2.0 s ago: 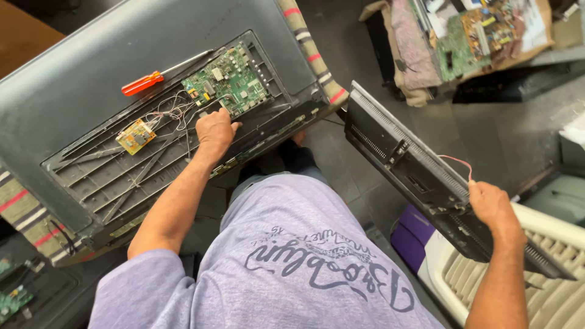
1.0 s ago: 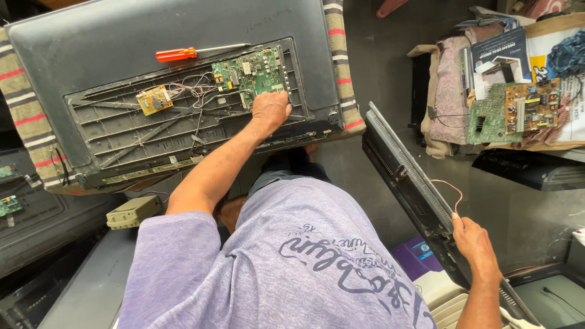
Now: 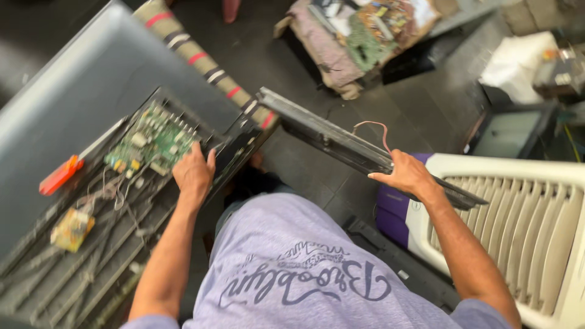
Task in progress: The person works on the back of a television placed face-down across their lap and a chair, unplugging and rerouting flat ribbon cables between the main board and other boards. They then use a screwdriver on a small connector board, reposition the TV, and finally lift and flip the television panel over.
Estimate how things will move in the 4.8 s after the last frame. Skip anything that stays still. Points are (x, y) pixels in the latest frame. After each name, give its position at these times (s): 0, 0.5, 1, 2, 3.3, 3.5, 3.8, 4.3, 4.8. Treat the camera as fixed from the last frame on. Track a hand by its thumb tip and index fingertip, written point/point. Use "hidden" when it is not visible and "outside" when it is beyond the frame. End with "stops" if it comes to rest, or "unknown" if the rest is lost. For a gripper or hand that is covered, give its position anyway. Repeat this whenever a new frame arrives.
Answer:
black plastic TV back cover: (361, 151) (389, 151) (409, 122) (402, 5) stops
left hand: (215, 149)/(198, 149) (303, 107)/(305, 125) (352, 62)/(364, 99) outside (370, 24)/(378, 31) (405, 13)/(403, 23) (418, 24)/(414, 27) outside outside
right hand: (374, 175)/(394, 161) (415, 177)/(429, 169) (449, 137)/(459, 125) (415, 45)/(427, 36) (386, 25)/(386, 26) (387, 27)/(380, 23) (403, 13)/(396, 11) outside outside

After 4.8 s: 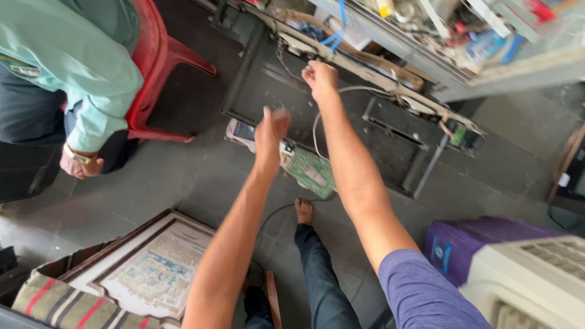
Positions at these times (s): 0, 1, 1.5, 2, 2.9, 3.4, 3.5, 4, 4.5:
left hand: (264, 74)/(298, 81) (265, 173)/(290, 176) (265, 183)/(288, 186) (262, 234)/(282, 235) outside outside outside outside outside
right hand: (302, 38)/(301, 41) (296, 29)/(296, 24) (290, 30)/(293, 29) (287, 38)/(290, 31) (202, 299)/(210, 299) outside outside outside outside

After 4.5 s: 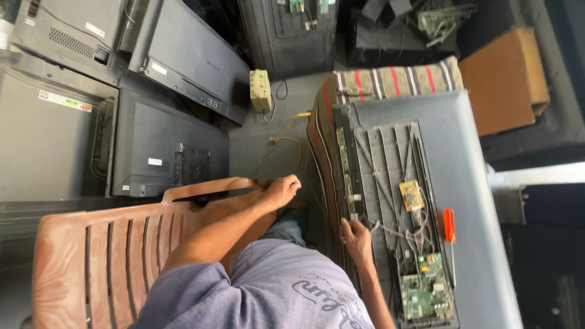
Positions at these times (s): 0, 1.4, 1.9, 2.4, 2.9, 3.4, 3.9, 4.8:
left hand: (302, 181)/(300, 184) (232, 104)/(235, 113) (195, 55)/(200, 66) (188, 13)/(192, 25) outside outside outside outside
right hand: (343, 218)/(342, 229) (299, 86)/(301, 97) (252, 16)/(258, 26) outside outside outside outside outside

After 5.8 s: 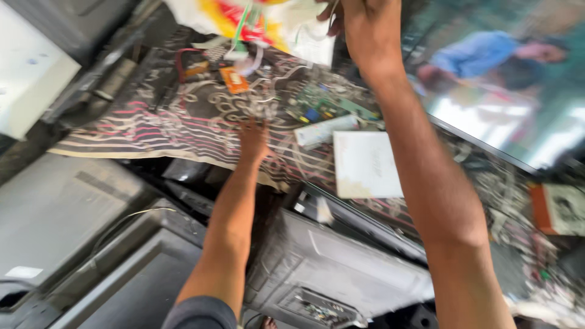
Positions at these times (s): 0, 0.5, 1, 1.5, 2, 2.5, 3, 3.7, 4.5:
green ribbon cable with small board: hidden (418, 209) outside outside outside outside outside outside outside
white, red and yellow Sapna plastic bag: (239, 43) (227, 55) (227, 55) (227, 55) hidden hidden hidden hidden hidden
left hand: (280, 155)/(268, 110) (315, 236)/(322, 206) outside outside outside outside outside outside outside

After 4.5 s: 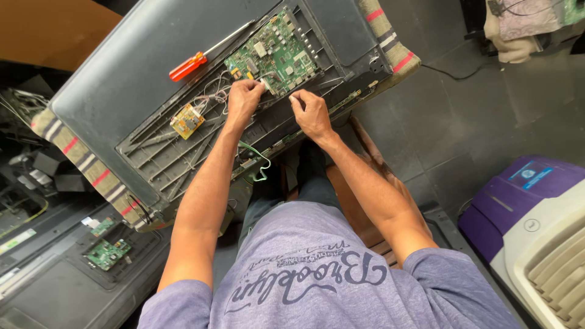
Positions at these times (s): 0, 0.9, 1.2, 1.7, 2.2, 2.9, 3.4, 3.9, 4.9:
green ribbon cable with small board: (247, 148) (244, 144) (243, 142) (244, 144) (244, 144) (243, 139) (241, 139) (251, 142) (259, 145)
left hand: (267, 81)/(268, 87) (265, 85)/(266, 91) (265, 85)/(265, 91) (262, 84)/(263, 92) (264, 83)/(264, 92) (265, 85)/(264, 92) (266, 83)/(263, 90) (269, 83)/(269, 94) (293, 180)/(292, 169)
right hand: (291, 98)/(292, 97) (292, 96)/(293, 97) (291, 96)/(293, 97) (291, 96)/(292, 97) (292, 94)/(293, 95) (291, 92)/(293, 93) (292, 94)/(295, 96) (292, 92)/(297, 96) (354, 104)/(353, 96)

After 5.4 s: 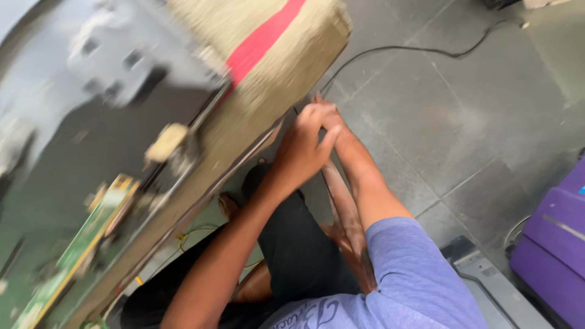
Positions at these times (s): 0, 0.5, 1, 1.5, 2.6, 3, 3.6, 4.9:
black power cord: (384, 48) (388, 44) (369, 90) (362, 175) outside (105, 247) (120, 205) (121, 223)
left hand: (336, 130)/(332, 108) (338, 86)/(337, 77) (360, 104)/(365, 101) (302, 263)/(301, 257) unknown
right hand: (303, 106)/(301, 90) (313, 79)/(311, 73) (334, 162)/(327, 159) (475, 154)/(395, 147) outside outside outside outside

